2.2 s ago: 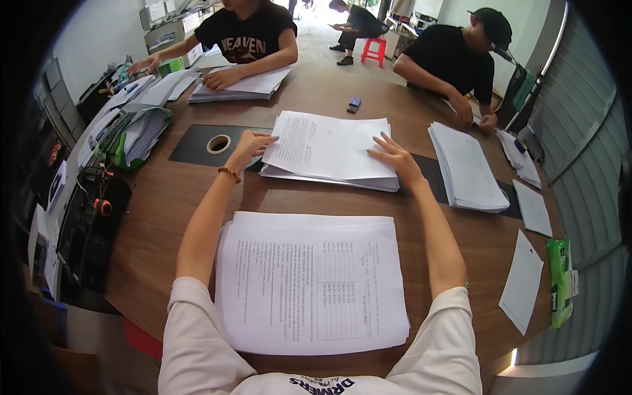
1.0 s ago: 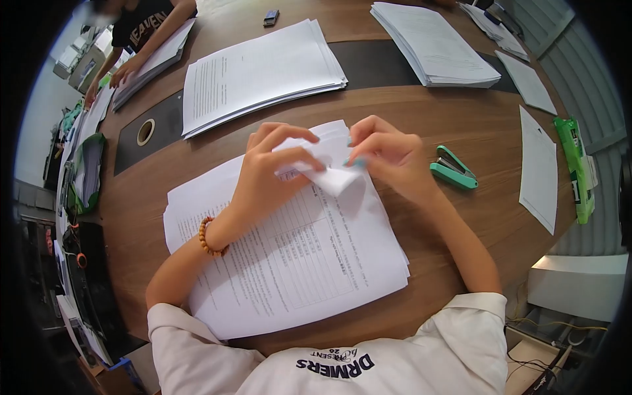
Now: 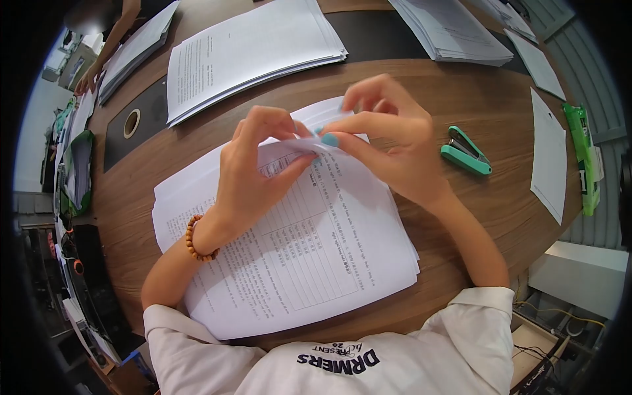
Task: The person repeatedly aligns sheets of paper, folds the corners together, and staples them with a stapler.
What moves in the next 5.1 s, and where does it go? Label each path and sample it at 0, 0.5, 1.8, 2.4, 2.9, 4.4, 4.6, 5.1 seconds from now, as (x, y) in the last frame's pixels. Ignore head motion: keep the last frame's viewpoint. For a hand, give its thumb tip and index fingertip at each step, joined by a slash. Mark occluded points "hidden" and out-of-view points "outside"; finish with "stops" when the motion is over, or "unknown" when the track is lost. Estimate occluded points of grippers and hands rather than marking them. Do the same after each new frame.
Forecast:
left hand: (308, 165)/(307, 156) (299, 176)/(314, 175) (296, 186)/(308, 188) (307, 188)/(304, 176) (317, 211)/(315, 187) (323, 221)/(309, 197) stops
right hand: (342, 134)/(334, 122) (346, 132)/(351, 122) (352, 122)/(356, 115) (363, 151)/(359, 148) (344, 134)/(348, 119) (344, 127)/(349, 120) (342, 126)/(351, 120) (343, 133)/(348, 126)

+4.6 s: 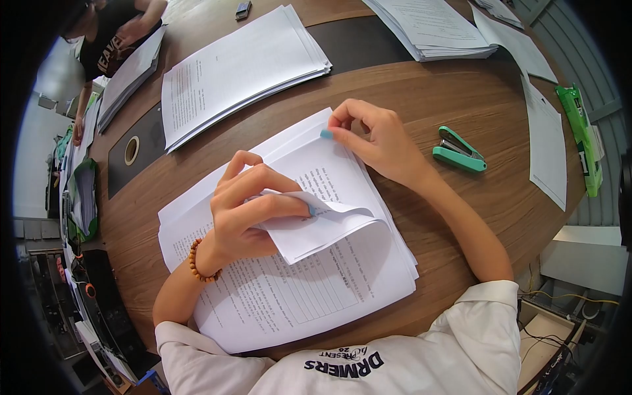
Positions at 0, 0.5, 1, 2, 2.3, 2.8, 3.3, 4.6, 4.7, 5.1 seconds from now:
first set of printed white sheets: (294, 259) (294, 259) (294, 259) (320, 208) (316, 88) (308, 30) (437, 34) (431, 34) (430, 37) (432, 44)
left hand: (316, 236)/(304, 215) (318, 233)/(301, 212) (315, 230)/(306, 211) (151, 174)/(144, 100) (130, 175)/(140, 134) (107, 175)/(85, 161) (342, 38)/(338, 36) (358, 67)/(357, 63) (361, 65)/(360, 63) (345, 58)/(346, 51)
right hand: (329, 141)/(338, 133) (329, 149)/(333, 141) (326, 145)/(325, 136) (390, 112)/(377, 95) (522, 49)/(521, 28) (466, 81)/(482, 63) (512, 83)/(513, 76) (480, 100)/(482, 92) (479, 102)/(481, 92) (490, 104)/(489, 92)

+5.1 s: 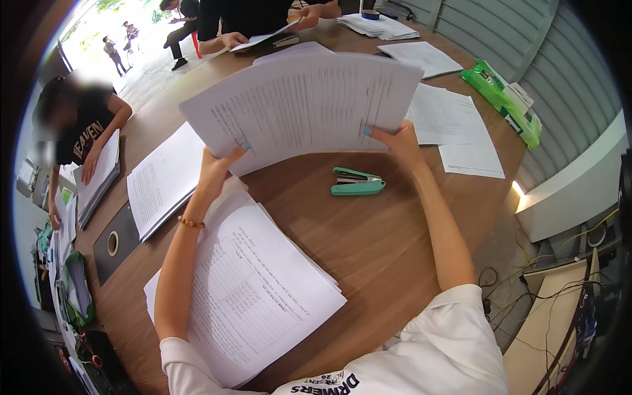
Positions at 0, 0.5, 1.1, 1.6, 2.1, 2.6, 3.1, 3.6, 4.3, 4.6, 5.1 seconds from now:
first set of printed white sheets: (301, 107) (302, 115) (298, 116) (218, 267) (236, 299) (246, 294) (253, 294) (255, 299) (252, 303) stops
mint green stapler: (357, 184) (357, 184) (357, 184) (357, 184) (357, 184) (357, 184) (357, 184) (310, 194) (284, 205) stops
left hand: (242, 146)/(245, 138) (229, 136)/(236, 128) (229, 132)/(234, 129) (135, 301)/(133, 291) (223, 219)/(223, 197) (241, 208)/(245, 200) (242, 209)/(247, 199) (246, 217)/(252, 206) (251, 221)/(249, 190) (255, 227)/(255, 200) (261, 231)/(252, 211)
right hand: (368, 130)/(367, 120) (371, 119)/(367, 102) (362, 109)/(360, 95) (256, 220)/(253, 207) (258, 261)/(262, 254) (276, 246)/(268, 235) (300, 225)/(299, 210) (312, 211)/(299, 183) (286, 223)/(273, 199) stops

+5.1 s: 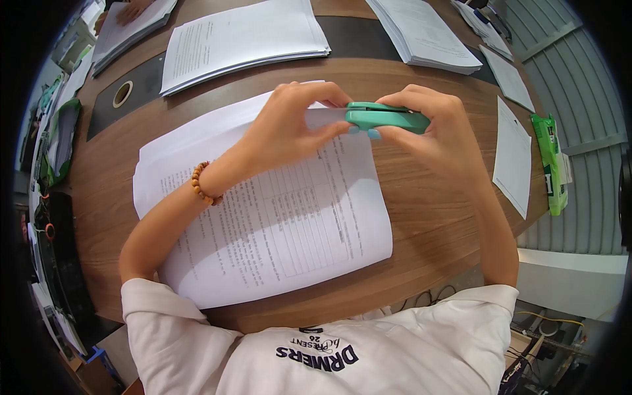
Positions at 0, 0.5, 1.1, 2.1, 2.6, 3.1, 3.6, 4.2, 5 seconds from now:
first set of printed white sheets: (276, 209) (275, 201) (336, 122) (240, 33) (246, 34) stops
mint green stapler: (386, 118) (416, 121) hidden (420, 124) stops
left hand: (345, 132)/(346, 106) (327, 113)/(328, 107) (337, 192)/(333, 39) (201, 48)/(199, 44) (265, 106)/(263, 72) (297, 144)/(301, 106) (290, 148)/(302, 134) (283, 146)/(300, 135) (288, 133)/(293, 123)
right hand: (384, 132)/(382, 109) (413, 124)/(423, 102) (413, 43)/(402, 39) (435, 45)/(409, 52) (375, 114)/(375, 116) (335, 154)/(352, 134) (343, 107)/(340, 107) (332, 111)/(336, 113) (336, 108)/(332, 93)

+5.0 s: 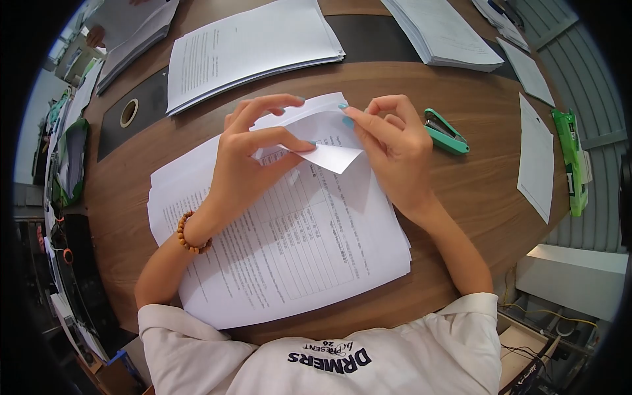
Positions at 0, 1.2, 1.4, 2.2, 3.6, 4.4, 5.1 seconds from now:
left hand: (305, 157)/(310, 147) (295, 167)/(307, 171) (296, 166)/(308, 170) (297, 173)/(309, 162) (301, 176)/(305, 168) (302, 172)/(302, 167) (303, 180)/(290, 158)
right hand: (356, 126)/(351, 111) (351, 132)/(350, 108) (348, 128)/(354, 116) (351, 102)/(352, 100) (345, 129)/(346, 119) (343, 119)/(341, 113) (351, 108)/(350, 104)

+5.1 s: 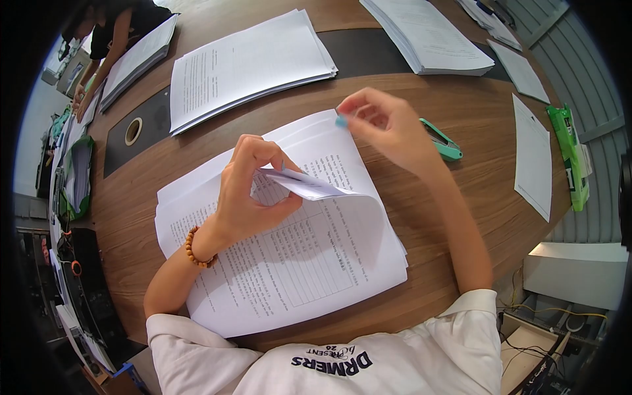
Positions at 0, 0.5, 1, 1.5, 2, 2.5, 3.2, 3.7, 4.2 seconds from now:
second set of printed white sheets: (286, 237) (286, 237) (287, 238) (285, 149) (262, 95) (262, 109) (258, 150) (255, 160) (275, 225)
left hand: (301, 194)/(288, 174) (300, 189)/(292, 164) (301, 169)/(293, 133) (164, 174)/(155, 143) (100, 238)/(69, 212) (163, 198)/(153, 169) (139, 218)/(122, 195) (132, 222)/(118, 198) (252, 136)/(256, 88)
right hand: (342, 124)/(342, 120) (346, 125)/(351, 121) (332, 186)/(332, 170) (425, 112)/(421, 94) (444, 143)/(466, 102) (371, 157)/(370, 138) (371, 161)/(367, 136) (364, 168)/(360, 147) (333, 194)/(330, 181)

